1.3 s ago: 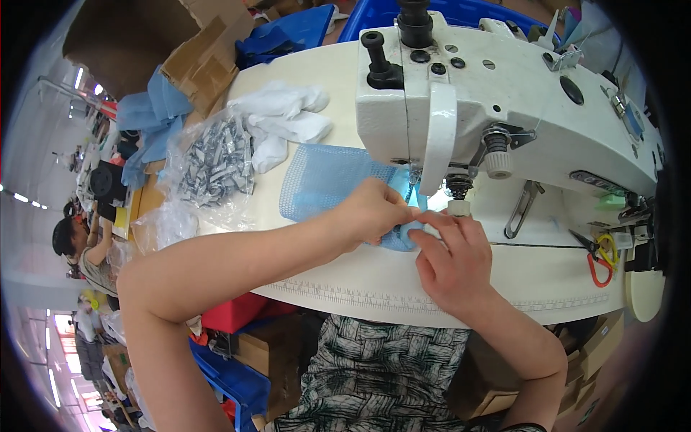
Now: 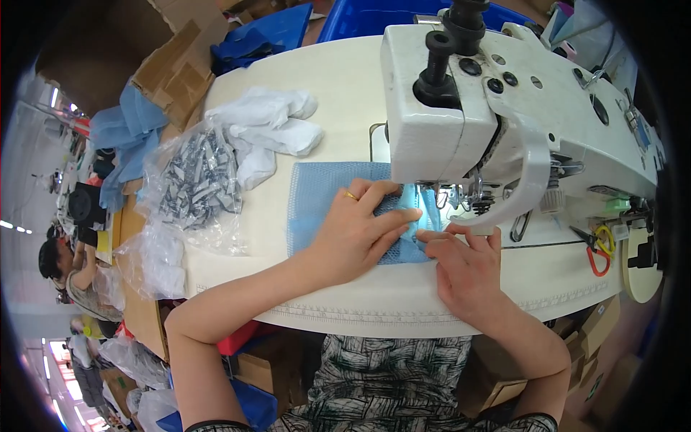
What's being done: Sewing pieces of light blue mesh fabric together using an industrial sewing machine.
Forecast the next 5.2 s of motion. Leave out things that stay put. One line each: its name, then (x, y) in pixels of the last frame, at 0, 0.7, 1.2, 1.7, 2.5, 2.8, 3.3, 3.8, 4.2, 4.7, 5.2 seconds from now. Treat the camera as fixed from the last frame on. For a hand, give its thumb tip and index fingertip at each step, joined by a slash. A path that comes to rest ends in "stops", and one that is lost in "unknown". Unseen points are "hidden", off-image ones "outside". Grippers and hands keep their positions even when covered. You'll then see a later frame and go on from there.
left hand: (399, 233)/(415, 217) (402, 227)/(414, 210) (386, 257)/(395, 248) (426, 225)/(406, 232) (418, 235)/(401, 243) (412, 232)/(409, 226) (409, 236)/(417, 220) (408, 235)/(413, 220) (402, 235)/(411, 220) (406, 237)/(416, 221) (404, 226)/(410, 212)
right hand: (444, 256)/(432, 252) (452, 250)/(438, 232) (434, 263)/(428, 247) (429, 261)/(426, 252) (429, 259)/(417, 215) (436, 261)/(421, 229) (454, 245)/(436, 213) (444, 248)/(434, 222) (440, 246)/(433, 224) (438, 249)/(428, 233) (445, 248)/(427, 220)

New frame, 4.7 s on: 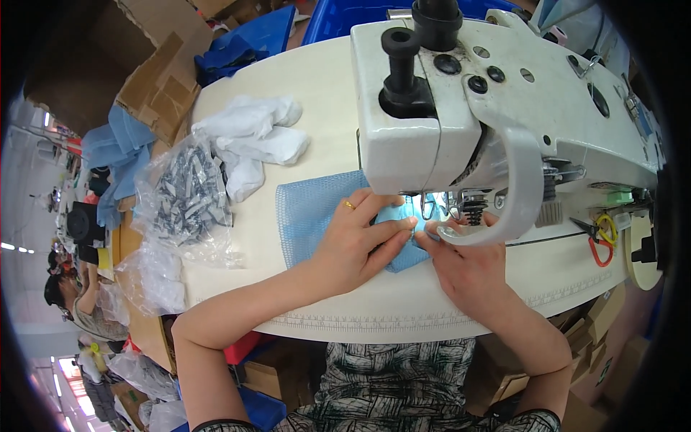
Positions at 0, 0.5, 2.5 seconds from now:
left hand: (401, 241)/(410, 224) (398, 229)/(403, 214) (411, 221)/(403, 228)
right hand: (435, 251)/(424, 236) (443, 249)/(421, 222) (434, 252)/(422, 233)

